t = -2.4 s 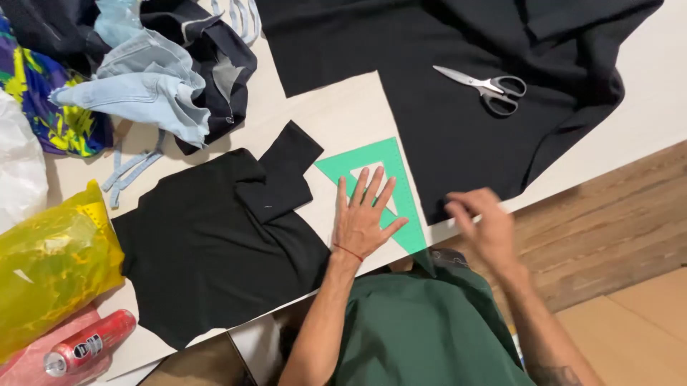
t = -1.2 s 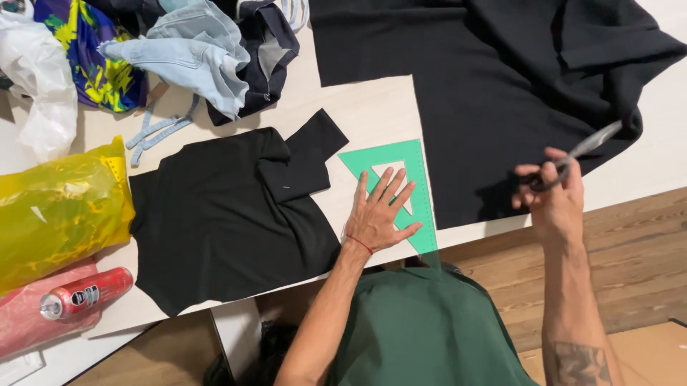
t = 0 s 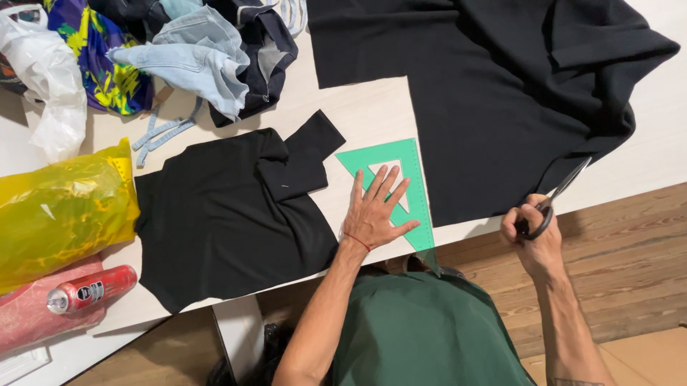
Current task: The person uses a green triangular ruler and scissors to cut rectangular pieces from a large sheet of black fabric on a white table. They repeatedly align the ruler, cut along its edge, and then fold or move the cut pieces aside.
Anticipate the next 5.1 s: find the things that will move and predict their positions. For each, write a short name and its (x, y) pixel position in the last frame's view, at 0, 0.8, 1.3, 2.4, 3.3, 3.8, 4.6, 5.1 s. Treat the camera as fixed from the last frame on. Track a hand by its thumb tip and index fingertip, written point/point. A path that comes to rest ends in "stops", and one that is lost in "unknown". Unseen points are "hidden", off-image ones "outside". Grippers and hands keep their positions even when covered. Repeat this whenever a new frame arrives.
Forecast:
black-handled scissors: (549, 200) (537, 203) (542, 205) (545, 207) (558, 220) (565, 228) (561, 222) (566, 222)
green triangular ruler: (395, 188) (395, 188) (395, 188) (395, 188) (398, 207) (397, 199) (393, 178) (395, 170)
left hand: (419, 222)/(409, 178) (421, 226)/(410, 180) (419, 226)/(410, 180) (419, 225)/(411, 180) (425, 241)/(416, 197) (423, 226)/(416, 188) (422, 209)/(413, 168) (417, 209)/(415, 161)
right hand: (523, 205)/(530, 207) (527, 205)/(521, 211) (541, 211)/(525, 215) (543, 212)/(525, 216) (557, 226)/(538, 228) (566, 233)/(546, 235) stops

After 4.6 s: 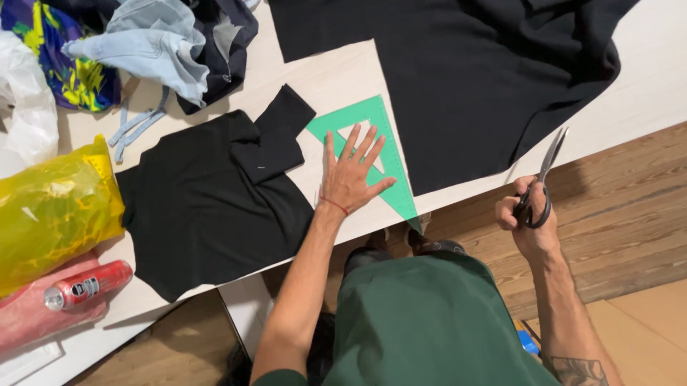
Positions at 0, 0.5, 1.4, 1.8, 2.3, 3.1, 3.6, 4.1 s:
black-handled scissors: (541, 179) (546, 179) (538, 171) (539, 169) (532, 164) (523, 164) stops
left hand: (398, 179)/(386, 137) (393, 179)/(387, 130) (401, 197)/(388, 149) (407, 209)/(391, 164) (405, 210)/(393, 169) (406, 211)/(394, 170) (407, 211)/(395, 169) (408, 208)/(394, 163)
right hand: (544, 184)/(522, 188) (549, 186)/(526, 189) (542, 176)/(518, 181) (542, 173)/(520, 178) (535, 170)/(513, 174) (527, 171)/(506, 176) (517, 171)/(504, 179) (520, 174)/(508, 178)

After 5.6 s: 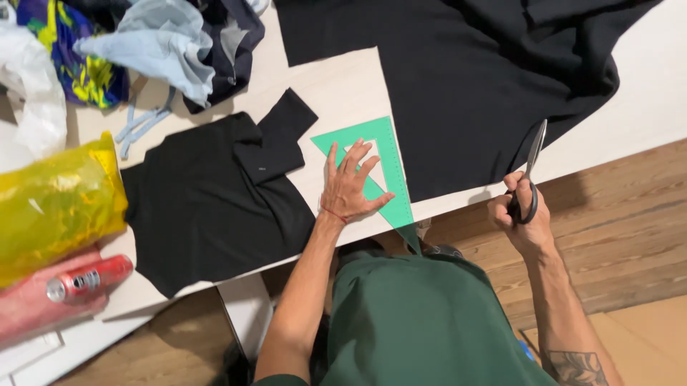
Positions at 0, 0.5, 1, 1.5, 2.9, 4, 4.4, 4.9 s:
black-handled scissors: (528, 174) (488, 216) (433, 255) (421, 248) (345, 131) (354, 113) (354, 117) (360, 117)
left hand: (397, 195)/(378, 160) (377, 180)/(371, 159) (350, 188)/(379, 139) (349, 185)/(378, 137) (385, 89)/(392, 88) (391, 82)/(391, 89) stops
right hand: (528, 181)/(511, 185) (485, 218)/(469, 218) (423, 252)/(411, 258) (414, 239)/(402, 248) (340, 122)/(324, 120) (347, 100)/(333, 114) (348, 105)/(334, 118) (353, 105)/(338, 115)

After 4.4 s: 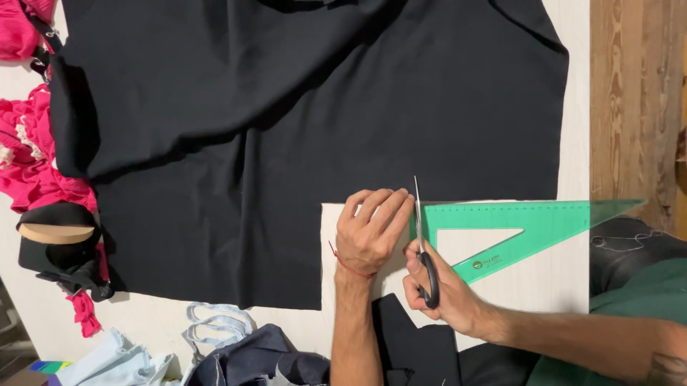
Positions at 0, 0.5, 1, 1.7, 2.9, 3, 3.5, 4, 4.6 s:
black-handled scissors: (421, 246) (421, 237) (420, 228) (421, 215) (422, 195) (422, 195) (420, 189) (420, 185) (501, 287)
right hand: (407, 256)/(413, 270) (408, 248)/(410, 263) (408, 238)/(399, 249) (408, 225)/(410, 245) (414, 204)/(405, 217) (413, 204)/(403, 215) (413, 198)/(406, 212) (413, 194)/(404, 206) (502, 317)/(512, 316)

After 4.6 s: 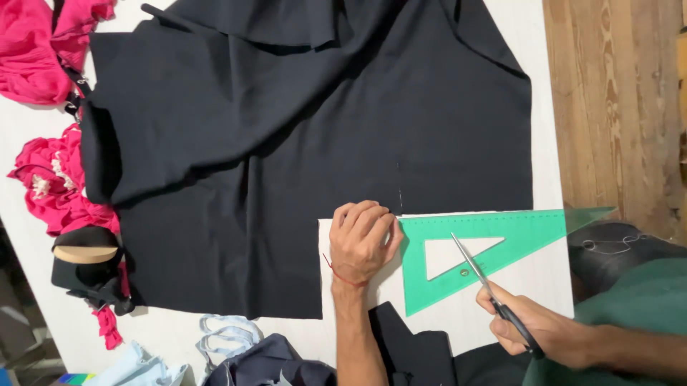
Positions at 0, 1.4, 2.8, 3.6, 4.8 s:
black-handled scissors: (489, 292) (639, 183) (594, 75) (594, 116) (593, 124)
left hand: (393, 213)/(391, 222) (532, 267)/(474, 261) (527, 229)/(469, 244) (508, 245)/(463, 260) (525, 236)/(469, 252)
right hand: (491, 320)/(501, 319) (641, 219)/(630, 220) (614, 101)/(602, 105) (617, 138)/(609, 142) (615, 145)/(609, 146)

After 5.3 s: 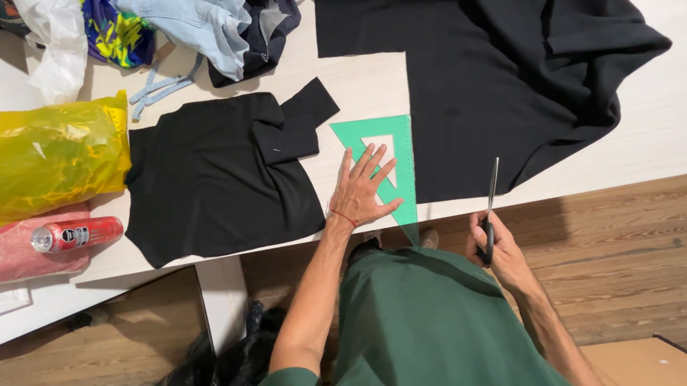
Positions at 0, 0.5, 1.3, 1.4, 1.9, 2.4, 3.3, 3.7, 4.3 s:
black-handled scissors: (489, 212) (491, 214) (489, 218) (489, 218) (485, 218) (481, 220) (605, 201) (612, 183) (615, 200)
green triangular ruler: (386, 161) (386, 161) (386, 161) (386, 161) (386, 161) (386, 161) (452, 209) (480, 220) (475, 224)
left hand: (402, 201)/(397, 160) (403, 201)/(397, 160) (404, 199)/(398, 159) (405, 200)/(397, 158) (405, 199)/(398, 158) (406, 199)/(398, 158) (420, 230)/(437, 217) (459, 277)/(463, 251) (433, 236)/(435, 244)
right hand: (474, 226)/(471, 227) (476, 229)/(472, 230) (476, 231)/(470, 232) (475, 231)/(470, 232) (471, 231)/(467, 233) (467, 231)/(464, 236) (556, 199)/(585, 203) (565, 186)/(594, 186) (606, 184)/(615, 191)

